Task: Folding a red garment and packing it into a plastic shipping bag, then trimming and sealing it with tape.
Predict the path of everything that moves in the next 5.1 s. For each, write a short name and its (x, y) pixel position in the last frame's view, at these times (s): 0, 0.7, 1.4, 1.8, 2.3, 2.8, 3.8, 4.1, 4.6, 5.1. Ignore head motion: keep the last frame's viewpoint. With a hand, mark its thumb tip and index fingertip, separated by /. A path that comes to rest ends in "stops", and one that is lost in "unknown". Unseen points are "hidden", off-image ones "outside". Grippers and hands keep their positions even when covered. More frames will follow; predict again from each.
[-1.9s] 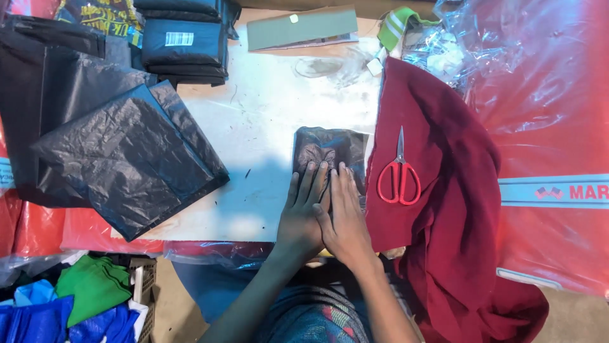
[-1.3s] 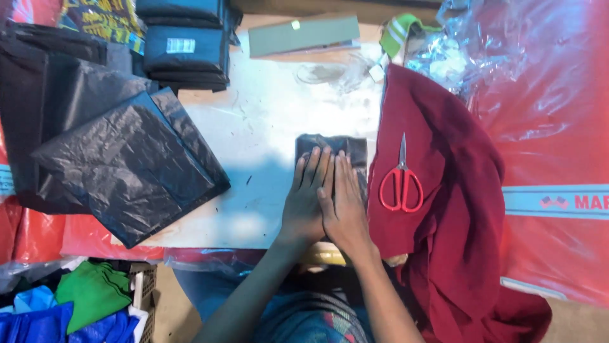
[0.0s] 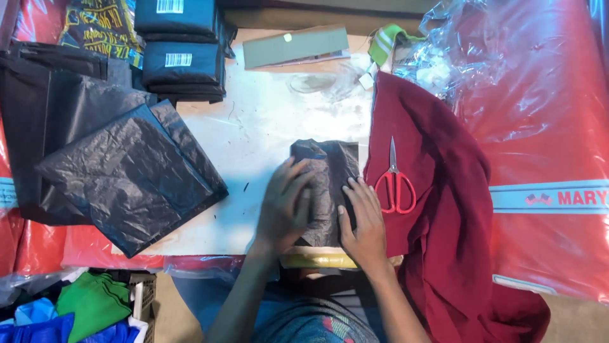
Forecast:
clear packing tape roll: hidden hidden outside outside outside (419, 144) (327, 255) (327, 250) (319, 237) (313, 236)
left hand: (309, 190)/(314, 169) (304, 201)/(296, 172) (354, 157)/(348, 129) outside (410, 3)/outside (379, 180)/(389, 157) (318, 267)/(316, 252) (317, 262)/(321, 246) (306, 247)/(315, 206) (308, 250)/(315, 221)
right hand: (340, 206)/(343, 186) (342, 207)/(341, 188) (379, 148)/(390, 120) outside outside (395, 173)/(387, 148) (328, 276)/(317, 255) (334, 278)/(322, 244) (327, 272)/(318, 255) (328, 271)/(323, 253)

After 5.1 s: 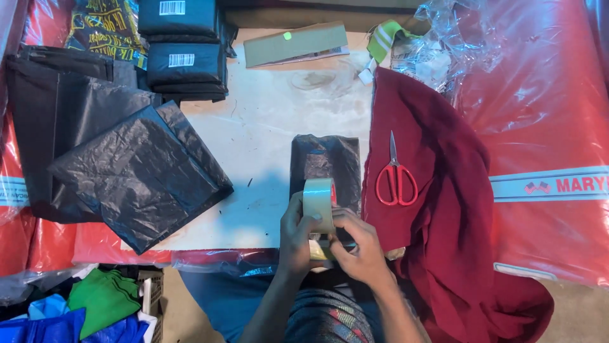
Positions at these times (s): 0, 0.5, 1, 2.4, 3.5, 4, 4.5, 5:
clear packing tape roll: (319, 205) (323, 206) (321, 205) (323, 209) (319, 212) (321, 216) (321, 217) (318, 210)
left hand: (314, 223)/(320, 198) (322, 227)/(326, 204) (322, 226)/(328, 210) (322, 229)/(330, 215) (317, 218)/(321, 213) (316, 217)/(322, 212) (315, 215)/(320, 219) (297, 209)/(314, 211)
right hand: (333, 242)/(328, 225) (334, 240)/(331, 224) (332, 240)/(330, 224) (336, 244)/(332, 228) (340, 248)/(332, 223) (345, 243)/(333, 220) (346, 244)/(332, 218) (339, 236)/(336, 219)

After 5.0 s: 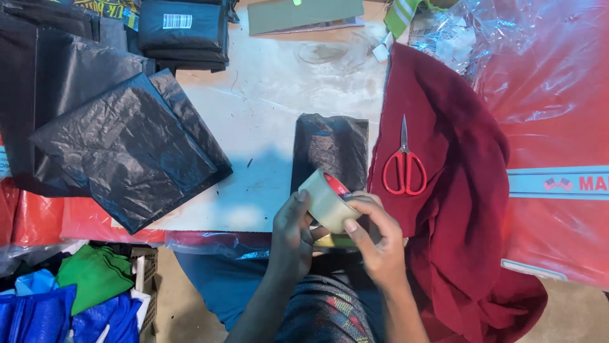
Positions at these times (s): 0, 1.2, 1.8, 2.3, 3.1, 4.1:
clear packing tape roll: (329, 201) (333, 193) (336, 191) stops
left hand: (303, 196)/(320, 198) (336, 229)/(328, 204) (343, 226)/(341, 198) (341, 224)/(339, 195) (347, 227)/(345, 199) (345, 227)/(343, 200)
right hand: (346, 227)/(344, 209) (353, 212)/(344, 200) (361, 216)/(345, 203) (362, 219)/(347, 198) (367, 218)/(351, 201) (368, 219)/(352, 201)

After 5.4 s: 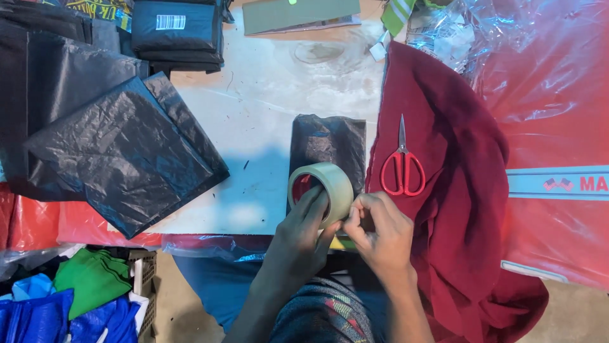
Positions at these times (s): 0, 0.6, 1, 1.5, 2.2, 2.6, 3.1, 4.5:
black plastic-wrapped package: (327, 162) (327, 162) (327, 162) (327, 162) (327, 162) (327, 162) (327, 162) (334, 177)
clear packing tape roll: (321, 194) (334, 196) (339, 187) (347, 190) (345, 208) (343, 202) (343, 199) (375, 85)
left hand: (336, 227)/(329, 193) (345, 234)/(335, 193) (342, 228)/(328, 185) (339, 226)/(334, 196) (338, 213)/(338, 194) (338, 218)/(333, 194) (339, 210)/(333, 188) (326, 163)/(313, 156)
right hand: (352, 213)/(356, 206) (362, 216)/(368, 206) (357, 215)/(361, 202) (364, 218)/(370, 212) (355, 215)/(369, 216) (360, 201)/(372, 183) (383, 199)/(385, 191) (348, 173)/(350, 154)

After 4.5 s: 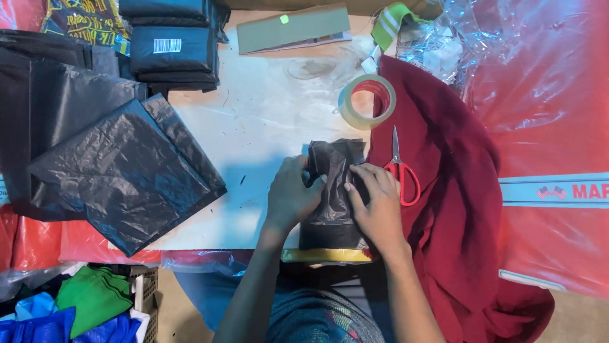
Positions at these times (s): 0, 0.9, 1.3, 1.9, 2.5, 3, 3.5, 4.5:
black plastic-wrapped package: (333, 193) (317, 189) (319, 187) (319, 187) (313, 190) (308, 190) (310, 191) (307, 197)
left hand: (327, 176)/(314, 169) (285, 195)/(269, 172) (318, 201)/(314, 169) (317, 199)/(313, 171) (287, 190)/(288, 164) (262, 171)/(263, 158) (254, 174)/(252, 159) (281, 195)/(281, 177)
right hand: (349, 187)/(350, 168) (353, 200)/(365, 176) (339, 199)/(335, 174) (336, 201)/(331, 174) (342, 201)/(335, 178) (341, 206)/(334, 184) (340, 205)/(334, 184) (341, 216)/(331, 196)

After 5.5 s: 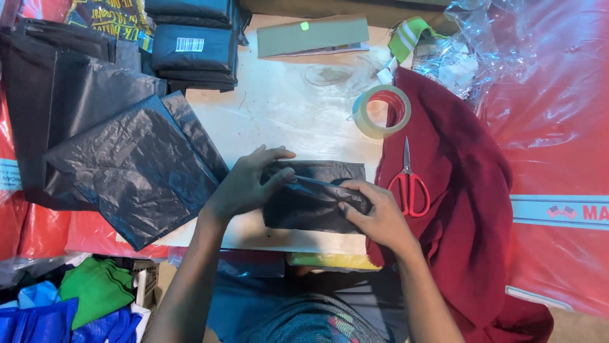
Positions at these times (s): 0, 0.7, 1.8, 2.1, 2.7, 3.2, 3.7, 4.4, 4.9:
black plastic-wrapped package: (315, 196) (318, 169) (321, 186) (320, 189) (314, 192) (311, 187) (313, 201) (317, 189) (316, 191)
left hand: (291, 173)/(295, 157) (303, 201)/(303, 182) (306, 202)/(314, 189) (307, 203)/(315, 189) (307, 204)/(315, 190) (305, 204)/(309, 190) (243, 187)/(242, 173) (269, 202)/(263, 200) (256, 198)/(260, 201)
right hand: (344, 208)/(341, 188) (344, 199)/(347, 182) (331, 198)/(324, 176) (320, 200)/(321, 179) (323, 196)/(321, 174) (330, 219)/(332, 189) (337, 212)/(328, 177) (323, 231)/(326, 206) (322, 227)/(323, 204)

